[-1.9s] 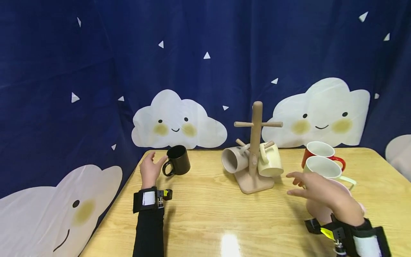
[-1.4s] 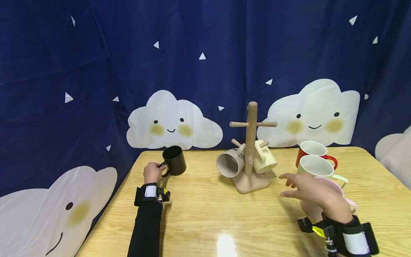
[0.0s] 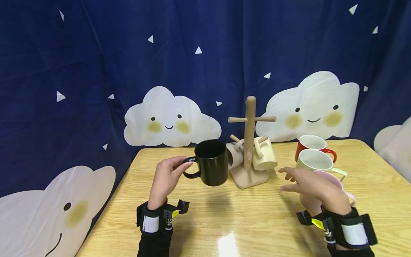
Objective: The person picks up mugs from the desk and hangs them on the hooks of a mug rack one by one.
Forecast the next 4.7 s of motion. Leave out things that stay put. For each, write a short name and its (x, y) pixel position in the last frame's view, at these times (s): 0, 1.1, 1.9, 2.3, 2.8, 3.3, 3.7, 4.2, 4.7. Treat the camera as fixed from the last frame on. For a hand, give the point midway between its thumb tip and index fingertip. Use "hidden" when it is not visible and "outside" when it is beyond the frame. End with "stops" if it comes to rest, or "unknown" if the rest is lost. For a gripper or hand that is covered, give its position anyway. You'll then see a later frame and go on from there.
black mug: (212, 163) (249, 185) (250, 178) (272, 166) (268, 166) (265, 168) (264, 168) (258, 170) (254, 170)
left hand: (194, 162) (229, 175) (231, 169) (207, 158) (202, 159) (203, 162) (203, 163) stops
right hand: (280, 182) (274, 169) (246, 170) (266, 159) (269, 158) (264, 161) (263, 160) (268, 166) (267, 173)

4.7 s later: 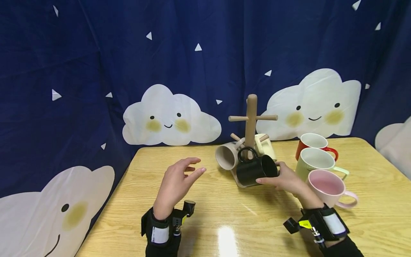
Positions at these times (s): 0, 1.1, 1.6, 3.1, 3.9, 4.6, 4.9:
pink mug: (326, 188) (326, 188) (326, 188) (326, 192) (319, 172) (238, 174) (235, 176)
left hand: (205, 165) (199, 165) (193, 164) (196, 170) (199, 170) (199, 170) (209, 159)
right hand: (268, 173) (291, 153) (293, 169) (348, 198) (346, 167) (263, 160) (259, 165)

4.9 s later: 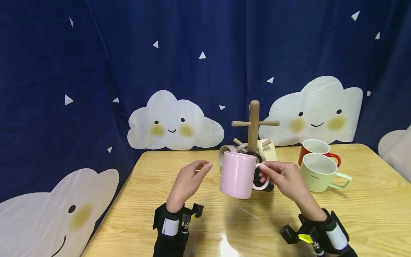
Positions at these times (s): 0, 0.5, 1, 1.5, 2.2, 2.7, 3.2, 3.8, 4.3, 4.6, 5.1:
pink mug: (238, 175) (233, 177) (232, 178) (219, 151) (229, 141) (234, 141) stops
left hand: (213, 162) (233, 162) (238, 167) (217, 142) (224, 130) (229, 131) (229, 130) (228, 131) (204, 139) (172, 145) (172, 144)
right hand: (261, 169) (254, 171) (257, 167) (305, 148) (292, 152) (289, 152) (285, 154) (282, 155) (283, 155) (289, 153) (291, 153)

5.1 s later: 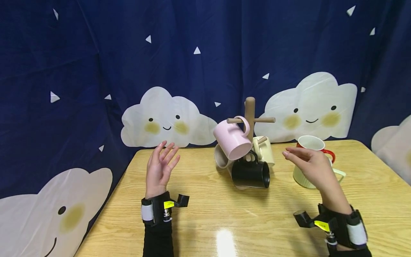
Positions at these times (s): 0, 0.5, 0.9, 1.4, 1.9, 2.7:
left hand: (166, 142) (199, 175) (201, 176) (204, 177) (204, 178) unknown
right hand: (287, 150) (286, 151) (282, 160) (282, 170) (284, 147) unknown

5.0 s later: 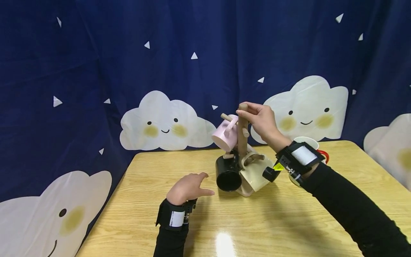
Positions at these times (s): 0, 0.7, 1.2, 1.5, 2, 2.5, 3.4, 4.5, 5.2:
pale green ribbed mug: (295, 179) (295, 179) (309, 166) (308, 166) (310, 167) (297, 157) (237, 178) (236, 180) (235, 168)
right hand: (241, 108) (323, 148) (332, 174) (330, 173) (335, 164) (326, 158) (262, 175) (262, 175) (293, 151)

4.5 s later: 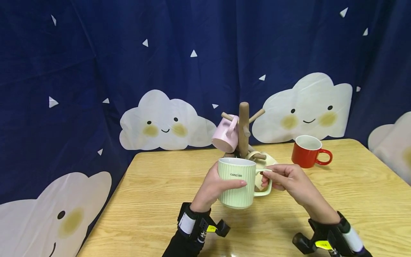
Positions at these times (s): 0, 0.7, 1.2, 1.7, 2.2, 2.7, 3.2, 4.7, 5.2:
pale green ribbed mug: (236, 183) (235, 171) (234, 152) (237, 152) (235, 153) (240, 154) stops
left hand: (242, 171) (237, 159) (229, 141) (234, 143) (232, 146) (228, 148) (202, 146) (203, 179) (203, 181)
right hand: (263, 176) (295, 151) (312, 147) (311, 147) (306, 149) (302, 151) (304, 151) (293, 175) (293, 172)

